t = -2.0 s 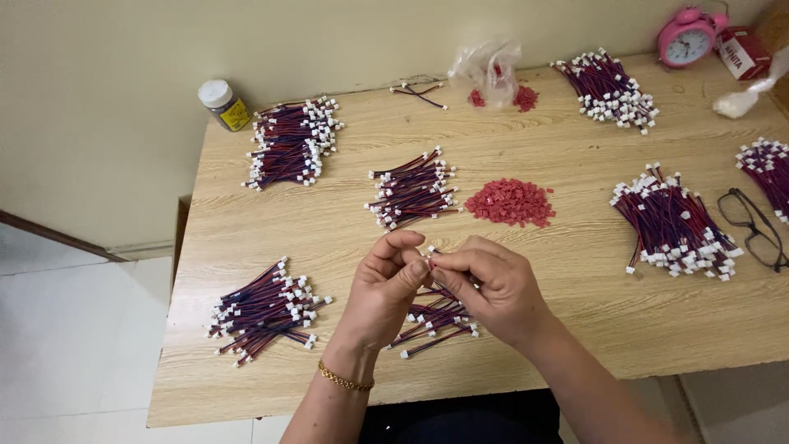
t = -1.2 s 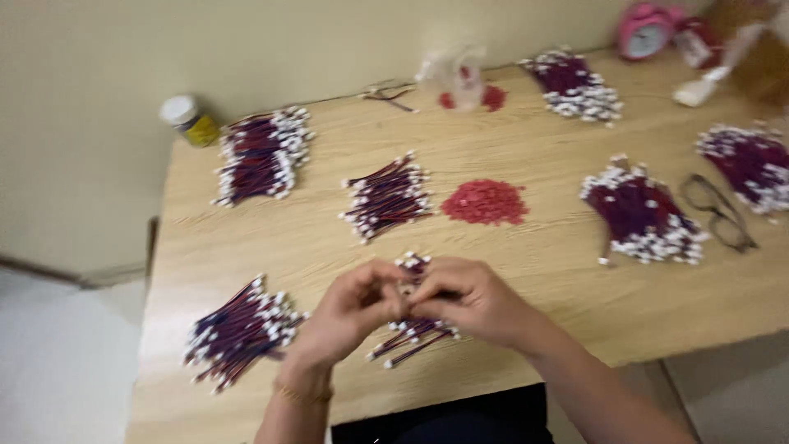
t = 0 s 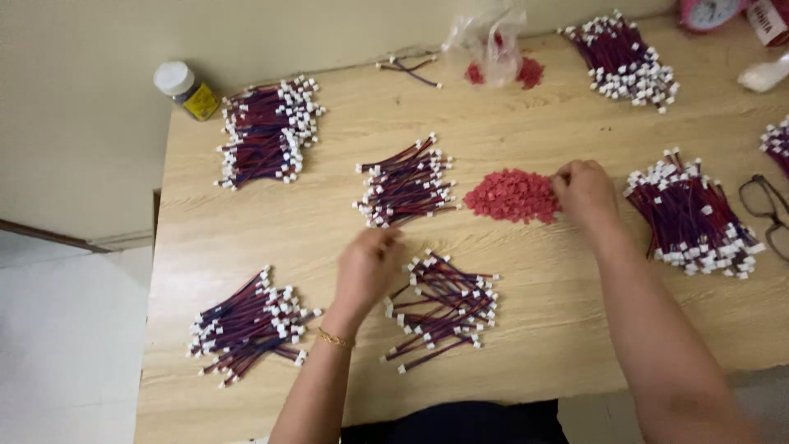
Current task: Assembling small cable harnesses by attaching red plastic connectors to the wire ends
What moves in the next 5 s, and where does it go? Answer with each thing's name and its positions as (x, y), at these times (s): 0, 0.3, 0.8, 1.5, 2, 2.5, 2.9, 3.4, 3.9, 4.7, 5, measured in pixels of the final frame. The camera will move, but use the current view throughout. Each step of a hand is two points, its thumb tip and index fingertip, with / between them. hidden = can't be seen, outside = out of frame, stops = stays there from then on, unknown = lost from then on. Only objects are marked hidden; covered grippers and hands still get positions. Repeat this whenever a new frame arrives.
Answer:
red and blue wire harness with white plugs: hidden (451, 270) (453, 267) (446, 294) (442, 301) (441, 309) (447, 306) (395, 186) hidden hidden hidden
red and blue wire harness with white plugs: hidden hidden hidden hidden hidden hidden hidden hidden (449, 270) (433, 269) (443, 282)
small red plastic connector: hidden hidden (497, 257) (428, 303) hidden hidden hidden hidden hidden hidden hidden
small red plastic connector: hidden hidden hidden hidden hidden hidden hidden hidden hidden (454, 281) (423, 290)
left hand: (403, 250)/(402, 236) (435, 264)/(430, 244) (424, 273)/(422, 258) (415, 283)/(417, 270) (423, 293)/(413, 271) (423, 304)/(411, 274) (436, 320)/(437, 288) (374, 201)/(375, 189) (428, 276)/(423, 254) (415, 278)/(408, 258) (413, 274)/(411, 257)
right hand: (554, 177)/(562, 175) (559, 186)/(566, 188) (495, 266)/(497, 249) (428, 306)/(426, 294) (423, 310)/(418, 301) (434, 311)/(421, 306) (432, 316)/(433, 311) (520, 229)/(530, 224) (521, 226)/(526, 229) (452, 297)/(453, 273) (429, 292)/(422, 280)

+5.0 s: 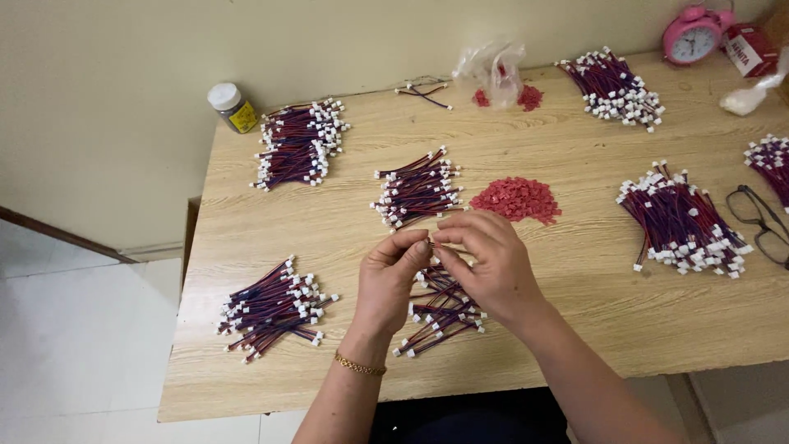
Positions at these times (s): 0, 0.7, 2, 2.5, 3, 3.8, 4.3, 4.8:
red and blue wire harness with white plugs: (451, 247) (447, 254) (415, 192) hidden hidden hidden hidden hidden
red and blue wire harness with white plugs: hidden hidden hidden (450, 266) (443, 263) (437, 240) (453, 257) (455, 260)
small red plastic connector: hidden hidden hidden hidden (479, 233) (446, 251) (437, 257) (435, 259)
left hand: (426, 245)/(424, 232) (420, 247)/(416, 237) (395, 195)/(394, 189) (430, 264)/(428, 256) (427, 255)/(429, 250) (422, 244)/(420, 225) (426, 252)/(428, 235) (421, 254)/(420, 240)
right hand: (439, 247)/(434, 235) (434, 249)/(424, 243) (549, 225)/(556, 217) (554, 216)/(561, 218) (480, 241)/(481, 225) (444, 257)/(442, 245) (440, 257)/(436, 249) (436, 257)/(436, 254)

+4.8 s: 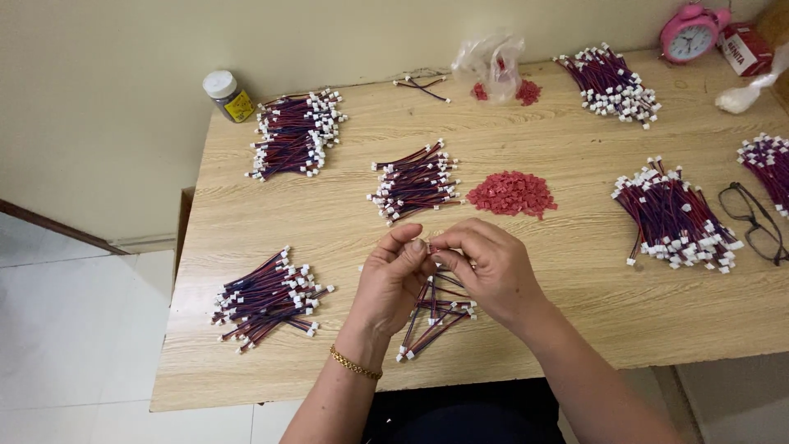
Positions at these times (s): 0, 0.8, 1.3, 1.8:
red and blue wire harness with white plugs: (451, 252) (438, 255) (435, 271) (420, 193)
left hand: (418, 246)/(417, 232) (424, 246)/(420, 230) (427, 283)/(424, 254) (415, 202)/(415, 189)
right hand: (433, 248)/(433, 244) (437, 248)/(433, 245) (436, 286)/(434, 278) (502, 210)/(507, 197)

